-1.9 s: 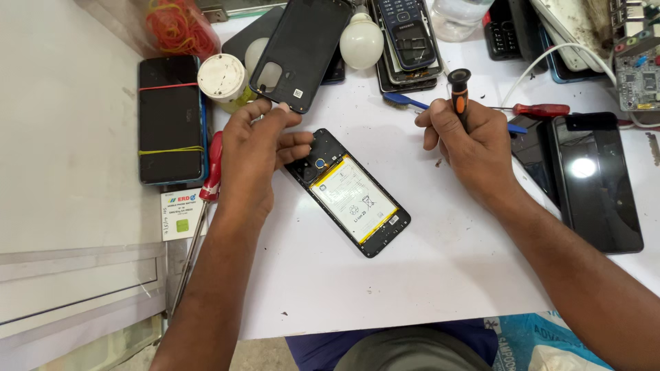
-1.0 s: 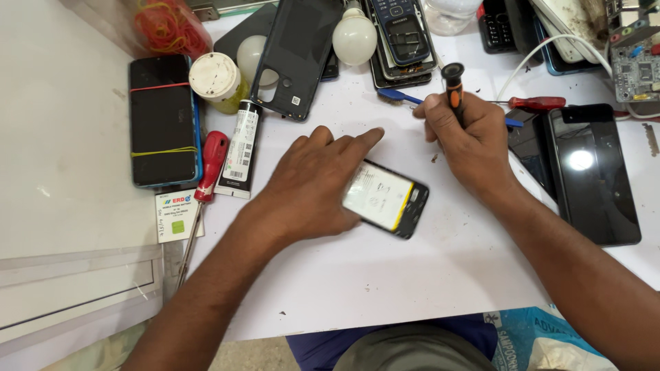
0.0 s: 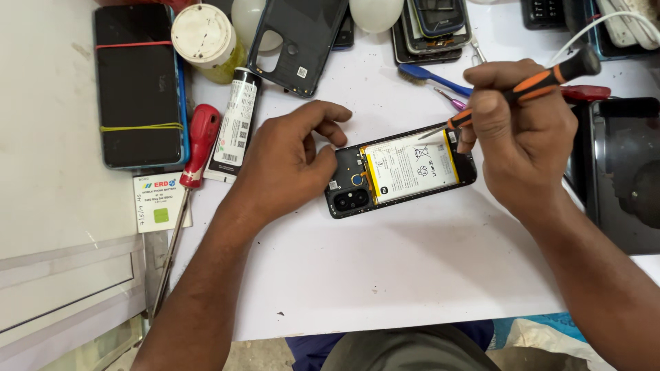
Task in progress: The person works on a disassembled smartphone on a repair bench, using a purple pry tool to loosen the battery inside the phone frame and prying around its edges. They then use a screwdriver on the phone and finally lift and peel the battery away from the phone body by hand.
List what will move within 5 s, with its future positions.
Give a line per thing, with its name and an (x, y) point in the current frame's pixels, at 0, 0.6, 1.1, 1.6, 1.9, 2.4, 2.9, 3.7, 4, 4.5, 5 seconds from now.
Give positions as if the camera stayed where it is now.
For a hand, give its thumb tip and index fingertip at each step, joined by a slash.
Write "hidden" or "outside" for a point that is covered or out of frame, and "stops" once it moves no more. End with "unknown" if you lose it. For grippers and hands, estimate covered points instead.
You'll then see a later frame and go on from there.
opened smartphone with exposed battery: (400, 171) (399, 170) (399, 176) (398, 176) (398, 176) (398, 176) (397, 175) (416, 185) stops
orange and black screwdriver: (509, 97) (489, 89) (441, 99) (417, 111) (414, 110) (406, 110) stops
purple screwdriver: (457, 104) (457, 104) (457, 104) (457, 104) (457, 104) (457, 104) (489, 112) (483, 112) (444, 136) (429, 139) (428, 137)
left hand: (326, 156)/(345, 119) (363, 191)/(362, 115) (355, 216)/(370, 116) (354, 216)/(369, 119) (355, 216)/(370, 117) (327, 173)/(344, 95) (322, 174)/(329, 96) (360, 214)/(378, 118) (364, 216)/(379, 115) (366, 218)/(381, 115) (366, 209)/(379, 115)
right hand: (487, 94)/(476, 83) (495, 85)/(493, 75) (456, 105)/(476, 92) (435, 126)/(441, 110) (434, 127)/(441, 108) (536, 72)/(535, 58) (500, 127)/(504, 106) (477, 109)/(487, 98) (442, 132)/(448, 121) (425, 140)/(432, 124) (419, 138)/(430, 123)

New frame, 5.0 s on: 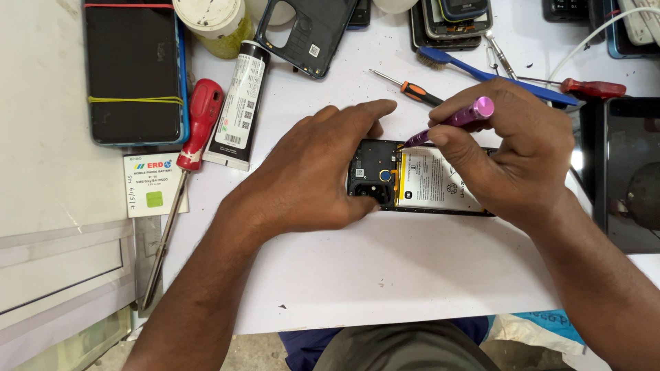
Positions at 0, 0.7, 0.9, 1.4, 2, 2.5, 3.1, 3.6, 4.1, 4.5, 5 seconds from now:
purple screwdriver: (449, 126) (428, 111) (427, 107) (424, 115) (422, 128) (418, 133) (415, 134) (434, 121) (424, 129) (416, 135) (409, 139)
left hand: (368, 201)/(386, 104) (419, 145)/(414, 127) (415, 145)/(409, 126) (415, 150)/(411, 126) (367, 142)/(397, 89) (368, 146)/(399, 92) (367, 145)/(399, 93) (365, 146)/(395, 103) (360, 142)/(391, 100) (340, 127)/(369, 92) (338, 133)/(365, 96)
right hand: (429, 129)/(441, 114) (438, 111)/(480, 101) (426, 106)/(477, 99) (419, 121)/(449, 105) (441, 121)/(489, 98) (449, 135)/(450, 109) (433, 135)/(449, 113) (442, 140)/(450, 101) (451, 140)/(423, 119) (432, 131)/(426, 102) (435, 136)/(434, 95)

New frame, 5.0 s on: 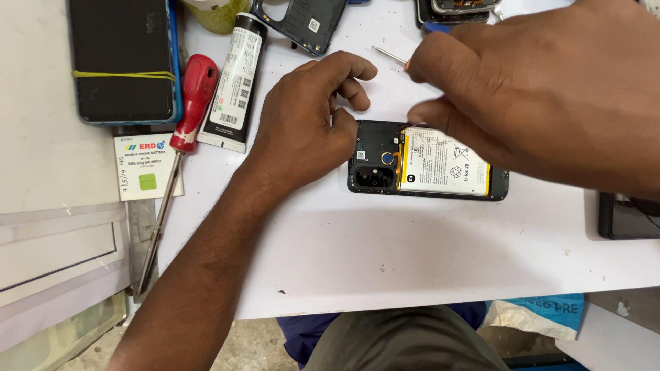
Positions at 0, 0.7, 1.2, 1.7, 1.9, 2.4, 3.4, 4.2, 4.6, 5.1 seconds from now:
purple screwdriver: (411, 123) (430, 99) (397, 103) (392, 108) (391, 109) (375, 127) stops
left hand: (338, 117)/(366, 78) (338, 115)/(368, 76) (342, 138)/(363, 92) (347, 145)/(356, 107) (348, 147)/(357, 107) (350, 148)/(368, 96) (350, 147)/(367, 93) (352, 148)/(371, 94) (355, 151)/(356, 106) (356, 151)/(354, 110)
right hand: (438, 119)/(438, 76) (451, 94)/(425, 85) (414, 111)/(388, 83) (408, 115)/(385, 86) (406, 115)/(387, 86) (396, 124)/(420, 89) (405, 127)/(413, 88) (413, 131)/(443, 95) (410, 122)/(373, 104) (395, 113)/(378, 96)

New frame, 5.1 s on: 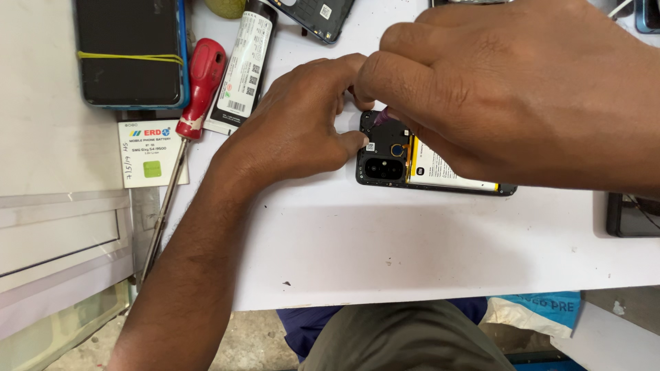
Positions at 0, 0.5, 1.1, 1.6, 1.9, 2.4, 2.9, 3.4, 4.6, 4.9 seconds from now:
purple screwdriver: (382, 117) (382, 117) (397, 105) (517, 30) (525, 63) (514, 70) (480, 72) (484, 73) (552, 78) (539, 98)
left hand: (362, 144)/(361, 102) (357, 145)/(357, 104) (360, 144)/(362, 102) (357, 121)/(356, 111) (352, 134)/(348, 127) (340, 135)/(338, 142) (332, 126)/(332, 124) (345, 116)/(347, 107) (364, 132)/(384, 90) (386, 147)/(401, 105)
right hand: (405, 105)/(388, 87) (396, 114)/(401, 74) (418, 95)/(373, 82) (494, 34)/(508, 25) (563, 23)/(539, 60) (547, 37)/(529, 50) (498, 38)/(490, 56) (507, 42)/(508, 58) (549, 81)/(555, 83) (561, 93)/(557, 85)

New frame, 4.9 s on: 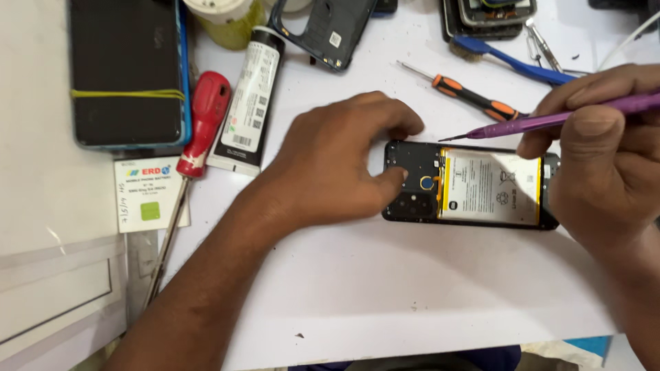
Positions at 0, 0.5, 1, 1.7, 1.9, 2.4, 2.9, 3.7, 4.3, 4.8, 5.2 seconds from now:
purple screwdriver: (562, 120) (522, 145) (494, 151) (481, 152) (473, 140) (437, 165) (446, 165) (461, 153) (474, 144) (477, 144) (479, 146)
left hand: (399, 174)/(413, 130) (394, 179)/(414, 121) (398, 181)/(416, 124) (445, 193)/(442, 170) (441, 183)/(444, 168) (446, 194)/(446, 177) (442, 195)/(430, 178) (439, 190)/(441, 178) (448, 188)/(437, 171) stops
right hand: (588, 115)/(579, 105) (499, 152)/(512, 133) (465, 165)/(508, 122) (443, 160)/(476, 130) (459, 150)/(493, 128) (466, 168)/(502, 155) (463, 177)/(457, 150) (477, 169)/(425, 146) (449, 165)/(478, 142) (459, 167)/(466, 122) (456, 166)/(470, 135)

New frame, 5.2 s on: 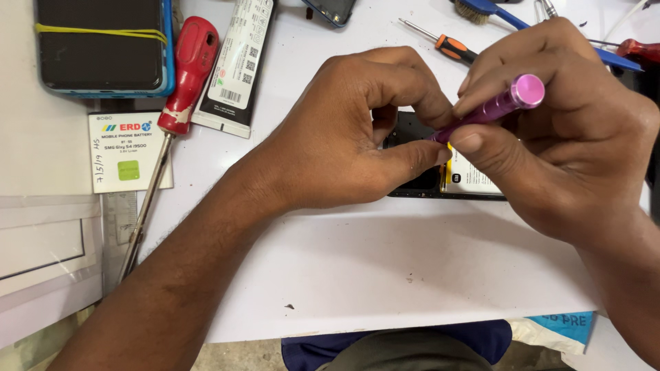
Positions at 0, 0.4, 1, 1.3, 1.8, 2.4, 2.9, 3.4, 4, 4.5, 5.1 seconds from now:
purple screwdriver: (481, 115) (479, 113) (483, 114) (483, 117) (487, 110) (491, 114) (471, 125) (467, 127) (470, 124) (464, 128) (457, 123)
left hand: (447, 158)/(438, 139) (441, 161)/(431, 139) (441, 159)/(424, 140) (443, 159)/(437, 140) (394, 158)/(418, 120) (394, 172)/(422, 67) (391, 170)/(418, 62) (390, 170)/(416, 62) (390, 170)/(416, 62) (429, 177)/(418, 151) (441, 168)/(430, 148)
right hand: (456, 136)/(471, 105) (453, 145)/(465, 92) (463, 133)/(457, 101) (459, 138)/(489, 94) (485, 115)/(485, 94) (478, 125)/(512, 88) (456, 130)/(487, 97) (449, 134)/(483, 98) (454, 135)/(486, 100) (445, 135)/(460, 117) (456, 139)/(514, 137)

